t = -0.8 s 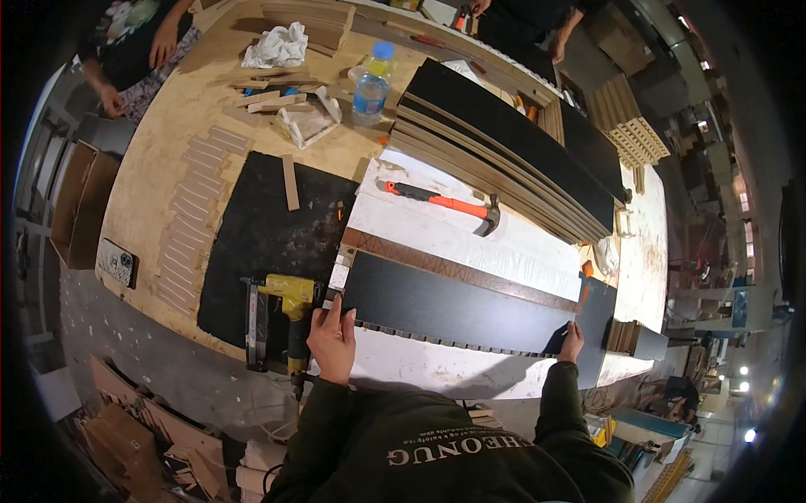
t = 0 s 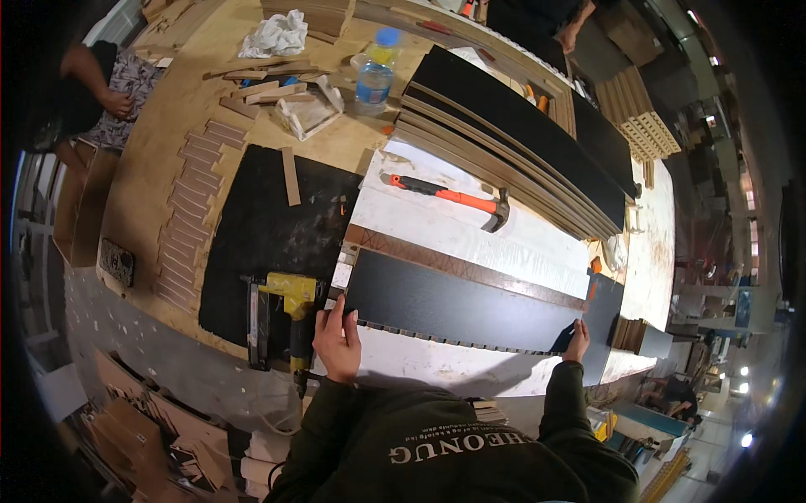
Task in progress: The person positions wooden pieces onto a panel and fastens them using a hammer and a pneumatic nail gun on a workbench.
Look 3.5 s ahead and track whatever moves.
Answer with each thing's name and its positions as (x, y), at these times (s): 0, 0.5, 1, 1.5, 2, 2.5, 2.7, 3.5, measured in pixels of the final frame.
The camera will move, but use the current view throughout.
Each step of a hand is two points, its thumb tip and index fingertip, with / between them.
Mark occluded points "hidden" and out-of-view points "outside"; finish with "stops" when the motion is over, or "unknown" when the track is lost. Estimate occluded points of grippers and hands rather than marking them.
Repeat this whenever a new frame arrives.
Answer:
long black panel with notched edge: (466, 308) (467, 315) (462, 316) (473, 319) (479, 319) (475, 315) (470, 307) (468, 279)
left hand: (351, 313)/(341, 297) (347, 317)/(340, 301) (328, 311)/(321, 291) (330, 318)/(316, 291) (320, 316)/(311, 291) (323, 312)/(316, 293) (312, 299)/(299, 286) (296, 241)/(270, 231)
right hand: (577, 321)/(577, 318) (577, 325)/(576, 322) (566, 324)/(569, 319) (564, 322)/(569, 317) (563, 320)/(568, 319) (564, 314)/(563, 318) (562, 306)/(559, 312) (550, 334)/(553, 323)

